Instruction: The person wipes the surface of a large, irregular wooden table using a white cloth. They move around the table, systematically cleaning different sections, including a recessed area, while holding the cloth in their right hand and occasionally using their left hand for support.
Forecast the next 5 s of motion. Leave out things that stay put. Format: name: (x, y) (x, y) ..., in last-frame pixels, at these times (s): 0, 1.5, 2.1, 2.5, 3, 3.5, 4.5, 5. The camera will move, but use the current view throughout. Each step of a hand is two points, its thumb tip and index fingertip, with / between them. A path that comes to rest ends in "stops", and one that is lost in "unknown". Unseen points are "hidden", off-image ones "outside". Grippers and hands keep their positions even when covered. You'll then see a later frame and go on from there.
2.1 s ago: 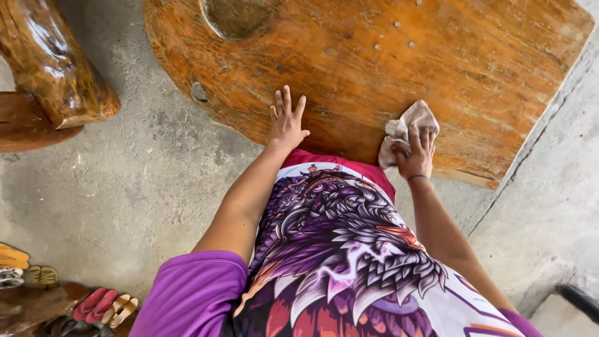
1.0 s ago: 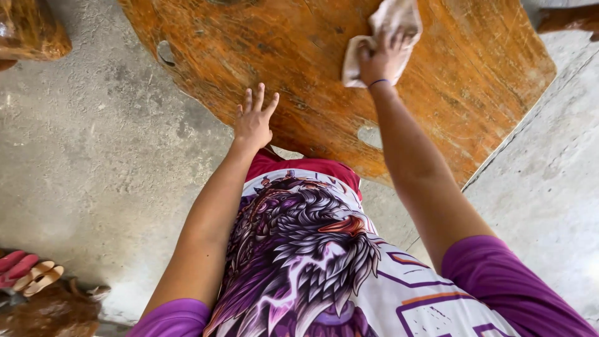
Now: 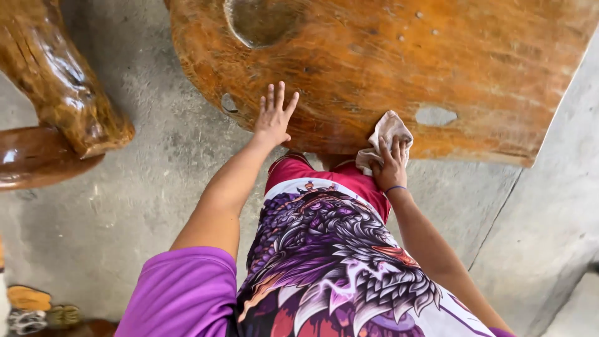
white cloth: (386, 140) (394, 124) (304, 76) (291, 105) (375, 108) (317, 48) (396, 88) (306, 54)
left hand: (287, 139)/(295, 94) (260, 110)/(274, 68) (208, 83)/(230, 53) (209, 87)/(221, 49) (222, 91)/(222, 51) (255, 134)/(246, 99) (244, 114)/(238, 99) (212, 83)/(206, 73)
right hand: (370, 163)/(379, 137) (364, 141)/(396, 115) (278, 104)/(300, 66) (274, 134)/(283, 99) (346, 123)/(378, 102) (305, 82)/(313, 43) (370, 96)/(402, 82) (284, 79)/(307, 47)

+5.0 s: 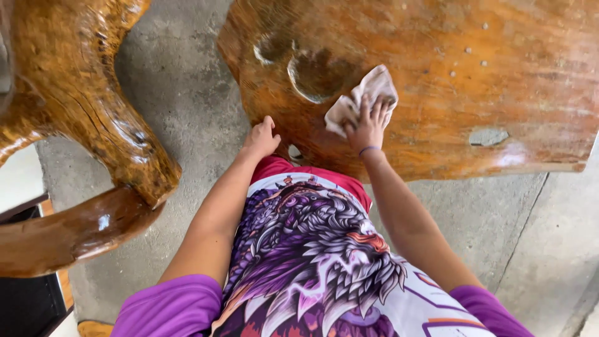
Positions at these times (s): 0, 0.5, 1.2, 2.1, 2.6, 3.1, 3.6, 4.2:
white cloth: (365, 100) (313, 97) (332, 138) (366, 147) (399, 158) (380, 147) (359, 163) (398, 149)
left hand: (279, 137)/(272, 128) (252, 123)/(264, 99) (252, 130)/(263, 98) (271, 153)/(270, 120) (272, 149)/(268, 118) (272, 140)/(268, 117) (255, 109)/(272, 79) (253, 111)/(269, 85)
right hand: (344, 124)/(365, 95) (296, 117)/(311, 92) (322, 163)/(332, 133) (350, 169)/(366, 141) (377, 173)/(401, 152) (355, 161)/(383, 142) (337, 173)/(363, 158) (381, 148)/(410, 146)

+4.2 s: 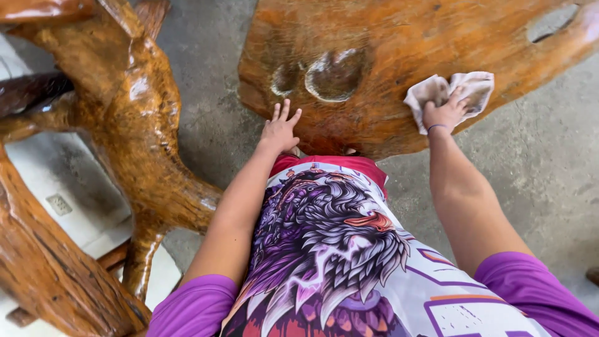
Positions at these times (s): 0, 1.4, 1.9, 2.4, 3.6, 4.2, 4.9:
white cloth: (449, 95) (450, 108) (404, 55) (399, 112) (367, 113) (420, 128) (334, 128)
left hand: (297, 140)/(299, 111) (303, 128)/(293, 87) (305, 127)/(295, 92) (303, 133)/(293, 94) (302, 135)/(293, 101) (299, 136)/(293, 100) (289, 141)/(292, 107)
right hand: (430, 104)/(460, 86) (422, 115)/(457, 100) (379, 76)/(403, 47) (381, 134)/(395, 108) (358, 140)/(362, 111) (395, 143)/(421, 123) (326, 152)/(322, 130)

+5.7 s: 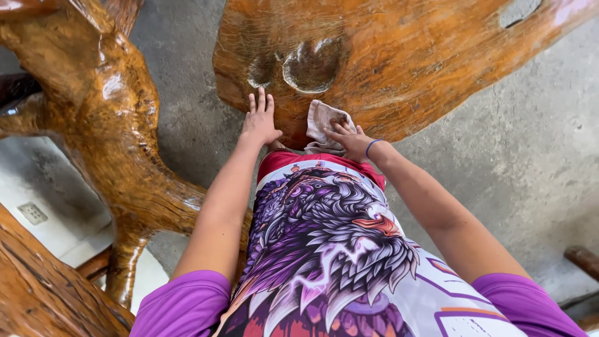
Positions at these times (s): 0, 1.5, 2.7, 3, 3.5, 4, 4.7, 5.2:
white cloth: (328, 125) (412, 111) (321, 120) (338, 129) (318, 136) (286, 102) (296, 92) (313, 55)
left hand: (282, 134)/(269, 97) (273, 136)/(264, 103) (259, 122)/(265, 86) (265, 129)/(276, 97) (250, 70)/(269, 46) (272, 28)/(299, 12) (273, 23)/(301, 7) (273, 21)/(302, 5)
right hand: (336, 162)/(323, 130) (393, 125)/(417, 102) (306, 141)/(324, 116) (323, 142)/(344, 124) (299, 142)/(327, 133) (268, 103)/(304, 106) (276, 87)/(305, 90) (297, 45)/(325, 51)

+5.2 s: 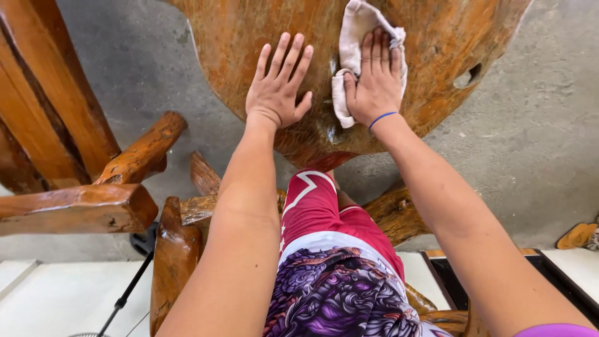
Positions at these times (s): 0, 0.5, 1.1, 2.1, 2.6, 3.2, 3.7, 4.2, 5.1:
white cloth: (367, 56) (362, 73) (348, 95) (358, 37) (348, 32) (347, 94) (394, 115) (430, 52) (430, 95)
right hand: (345, 72)/(369, 35) (334, 92)/(365, 55) (330, 92)/(349, 91) (355, 25)/(365, 43) (334, 34)/(352, 14) (331, 103)/(352, 94) (370, 120)/(408, 117) (433, 45)/(468, 41) (413, 86)/(449, 77)

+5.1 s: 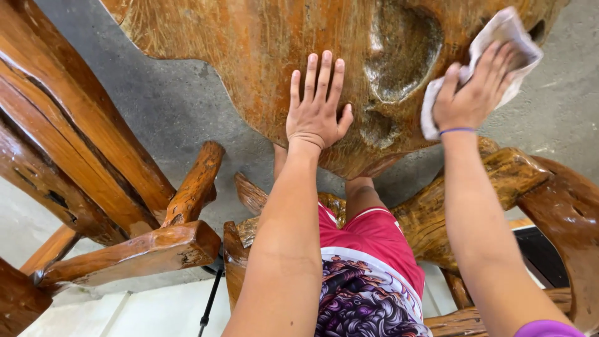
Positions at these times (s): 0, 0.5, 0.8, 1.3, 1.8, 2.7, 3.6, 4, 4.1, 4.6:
white cloth: (482, 67) (467, 35) (436, 100) (385, 139) (376, 146) (374, 152) (426, 132) (430, 122) (433, 119) (446, 110)
left hand: (350, 105)/(341, 61) (349, 104)/(341, 61) (348, 104)/(340, 60) (350, 103)/(341, 59) (349, 103)/(340, 58) (353, 104)/(344, 62) (337, 95)/(353, 47) (339, 100)/(358, 50) (339, 101)/(358, 51) (337, 101)/(357, 55)
right hand: (459, 62)/(502, 41) (460, 6)/outside (412, 102)/(439, 74) (353, 154)/(371, 122) (340, 152)/(371, 125) (353, 134)/(385, 124) (408, 110)/(449, 109) (392, 107)/(430, 79) (395, 107)/(434, 80) (415, 99)/(450, 73)

